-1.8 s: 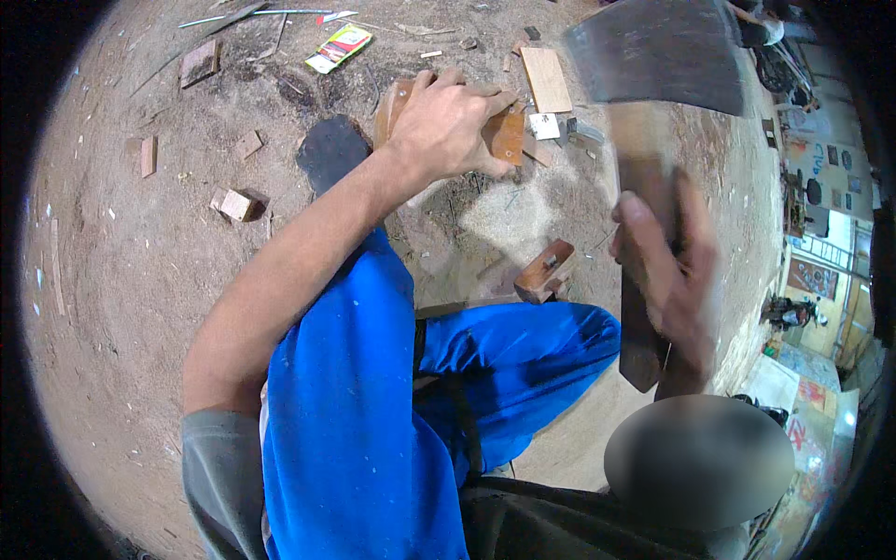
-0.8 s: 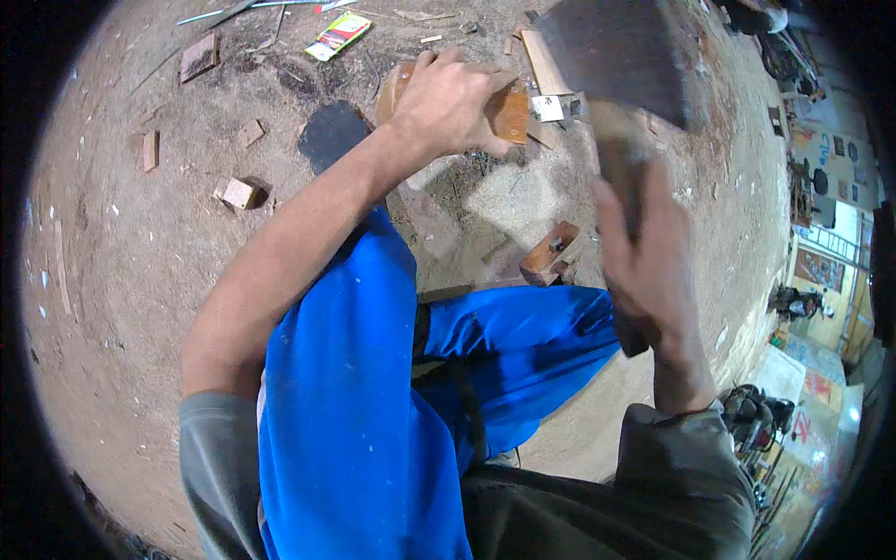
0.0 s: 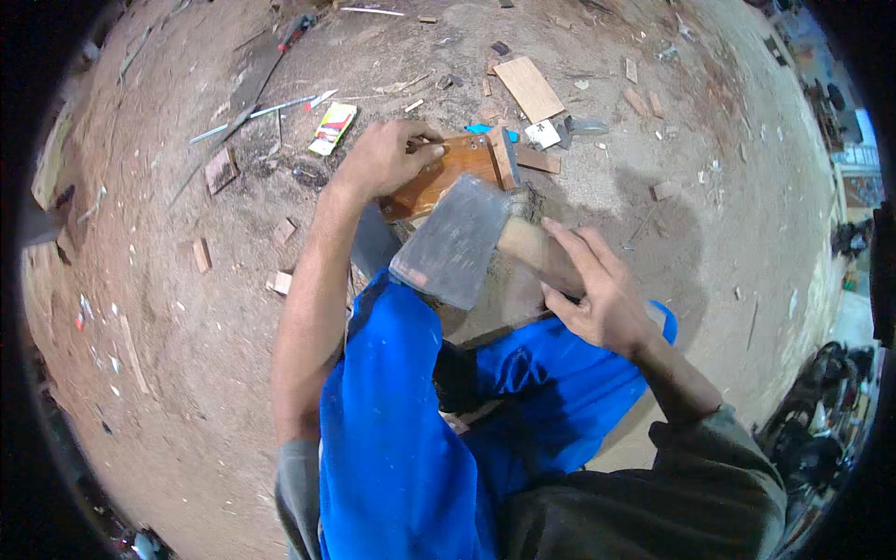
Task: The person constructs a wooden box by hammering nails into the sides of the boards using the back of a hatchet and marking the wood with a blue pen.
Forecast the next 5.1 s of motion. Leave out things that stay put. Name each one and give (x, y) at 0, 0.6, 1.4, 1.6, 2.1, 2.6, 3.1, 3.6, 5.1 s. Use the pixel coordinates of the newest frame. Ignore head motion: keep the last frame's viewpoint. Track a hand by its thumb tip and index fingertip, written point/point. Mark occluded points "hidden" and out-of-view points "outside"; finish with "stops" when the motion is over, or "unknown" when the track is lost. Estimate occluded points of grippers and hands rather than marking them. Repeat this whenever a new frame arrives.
hatchet with wooden handle: (511, 238) (587, 230) (608, 237) stops
partly built orange-brown wooden box: (448, 172) (435, 178) (453, 216) (448, 219) (448, 212) (449, 197) (445, 189) (441, 175) (442, 162)
left hand: (439, 151)/(432, 137) (425, 149)/(392, 157) (455, 194)/(421, 201) (452, 195)/(419, 202) (453, 186)/(420, 191) (451, 168)/(422, 169) (451, 234)/(412, 160) (441, 212)/(410, 153) (473, 175)/(439, 120)
right hand: (554, 293)/(552, 227) (591, 281)/(607, 249) (479, 193)/(490, 181) (480, 191)/(488, 183) (485, 178)/(493, 170) (507, 178)/(505, 164) (478, 187)/(492, 160) (473, 175)/(480, 157) (472, 160)/(470, 154)

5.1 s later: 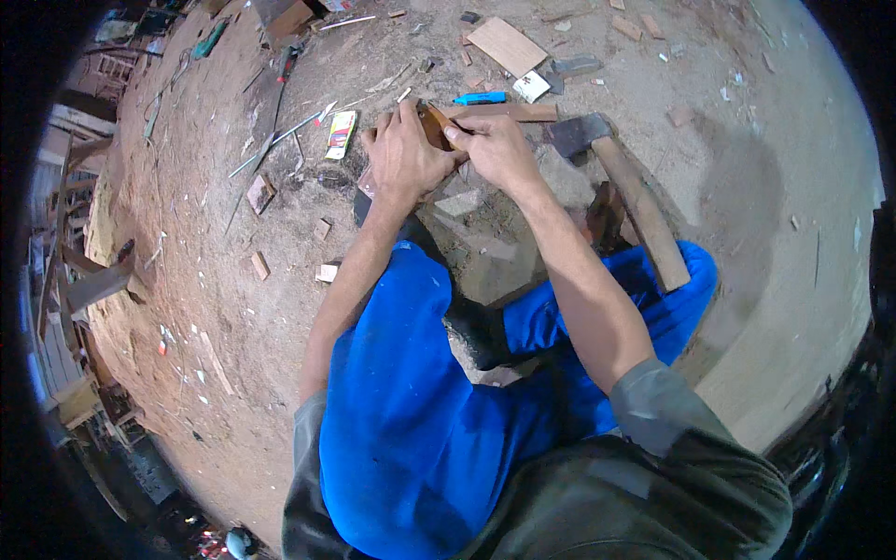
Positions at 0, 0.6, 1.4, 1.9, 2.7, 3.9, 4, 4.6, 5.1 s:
hatchet with wooden handle: (622, 176) (622, 176) (622, 176) (610, 168) (483, 81) (467, 112) (463, 91) (457, 148) (492, 202)
left hand: (458, 144)/(413, 105) (452, 137)/(415, 112) (461, 150)/(408, 109) (473, 141)/(407, 91) (478, 139)/(408, 93) (476, 135)/(422, 104) (476, 138)/(424, 102) (476, 142)/(421, 110) (463, 147)/(429, 105)
right hand: (447, 131)/(449, 126) (439, 129)/(438, 114) (470, 128)/(478, 120) (615, 193)/(617, 191) (505, 131)/(523, 133) (502, 154)/(523, 132) (494, 144)/(520, 126) (499, 183)/(509, 144) (527, 237)/(532, 193)

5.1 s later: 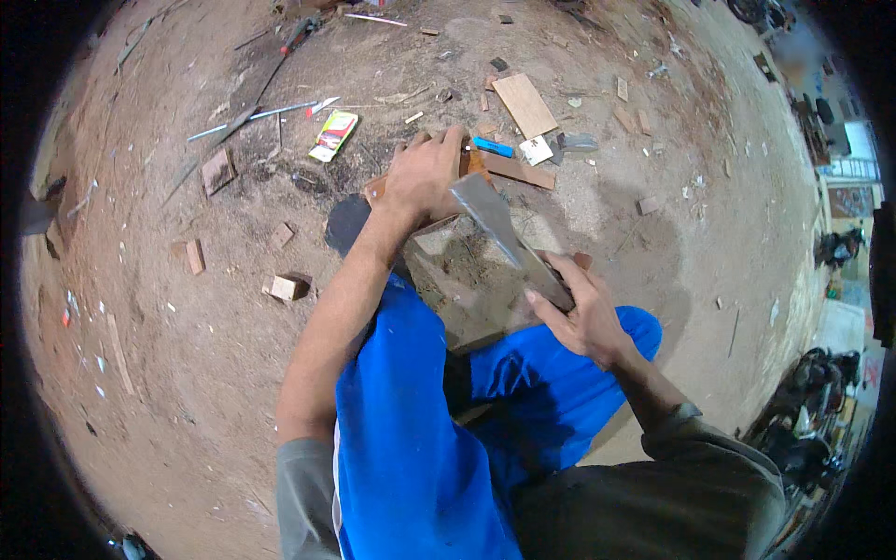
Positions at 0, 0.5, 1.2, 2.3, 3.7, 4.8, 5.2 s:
hatchet with wooden handle: (525, 259) (594, 271) (619, 297) (618, 288) stops
partly built orange-brown wooden box: (431, 185) (428, 195) (471, 229) (487, 236) (439, 211) (439, 223) (437, 222)
small metal nail: hidden hidden (453, 229) (458, 247) hidden (434, 202) (442, 169)
left hand: (480, 192)/(456, 139) (463, 171)/(477, 145) (452, 246)/(450, 197) (449, 263)/(460, 210) (424, 213)/(406, 182) (437, 199)/(449, 171) (457, 182)/(465, 159)
right hand: (536, 296)/(546, 256) (586, 298)/(577, 298) (620, 296)/(599, 298) (473, 305)/(525, 242) (436, 231)/(457, 187) (452, 219)/(462, 191) (464, 199)/(472, 174)

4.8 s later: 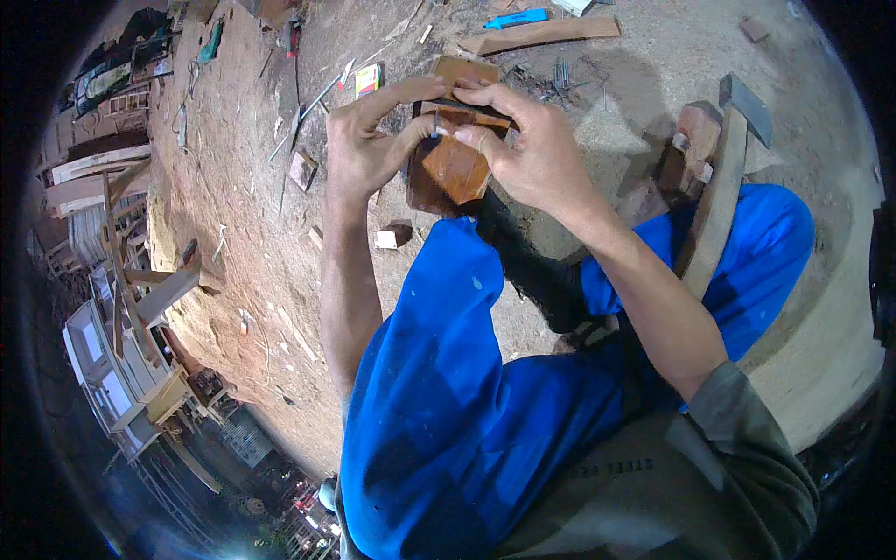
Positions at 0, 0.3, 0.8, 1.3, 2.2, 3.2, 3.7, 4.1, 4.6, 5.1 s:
hatchet with wooden handle: (729, 157) (729, 157) (729, 157) (729, 157) (726, 152) (485, 46) (483, 44) (466, 35) (464, 62) (492, 55)
partly built orange-brown wooden box: (452, 143) (450, 143) (439, 97) (437, 98) (452, 87) (458, 87) (465, 84) stops
small metal nail: (435, 125) (423, 89) hidden hidden hidden (443, 12) hidden hidden hidden hidden
left hand: (438, 119)/(433, 86) (448, 91)/(443, 64) (436, 39)/(432, 31) (436, 33)/(427, 31) (443, 21)/(440, 21) (443, 19)/(441, 16) (448, 19)/(447, 18) (443, 19)/(440, 16) (439, 17)/(434, 12) (448, 25)/(441, 20)
right hand: (462, 132)/(463, 97) (464, 105)/(465, 73) (441, 45)/(449, 34) (439, 46)/(445, 35) (712, 147)/(712, 155) (554, 107)/(557, 50) (547, 87)/(561, 61) (526, 91)/(531, 44) (524, 97)/(524, 56) (546, 106)/(545, 49)

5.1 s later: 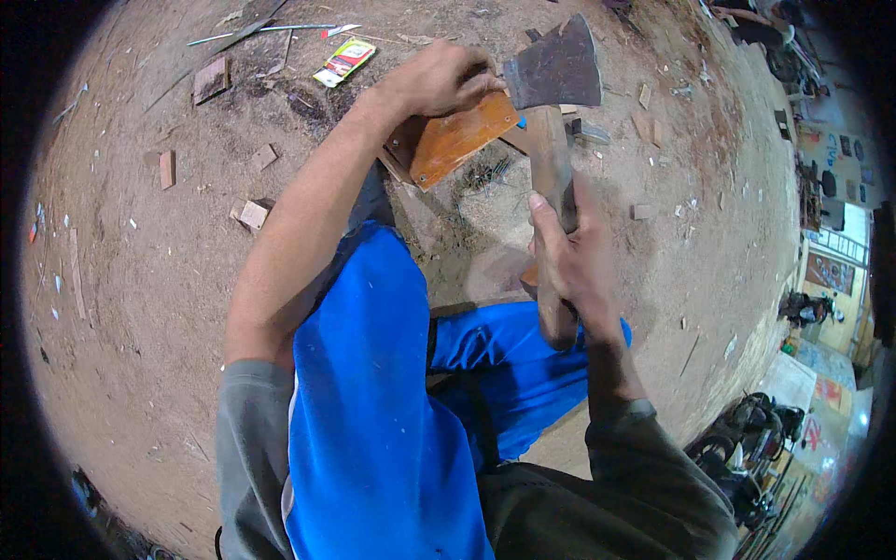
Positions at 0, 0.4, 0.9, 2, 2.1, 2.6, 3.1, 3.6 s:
hatchet with wooden handle: (549, 151) (554, 153) (565, 241) (543, 261) (541, 259) (554, 250) (564, 244) (601, 192)
partly built orange-brown wooden box: (448, 136) (449, 138) (461, 135) (454, 185) (452, 189) (468, 182) (456, 167) (461, 169)
small metal nail: hidden hidden hidden (433, 182) (439, 168) (488, 153) hidden hidden
left hand: (494, 86)/(485, 75) (497, 91)/(489, 76) (480, 117)/(465, 81) (440, 185)/(426, 171) (451, 169)/(436, 163) (482, 222)/(477, 138) (449, 204)/(462, 123) (454, 198)/(465, 131)
right hand: (537, 202)/(555, 165) (538, 206)/(557, 168) (554, 273)/(564, 252) (534, 292)/(545, 286) (532, 290)/(532, 283) (558, 235)/(541, 230) (541, 301)/(545, 281) (566, 251)/(573, 224)

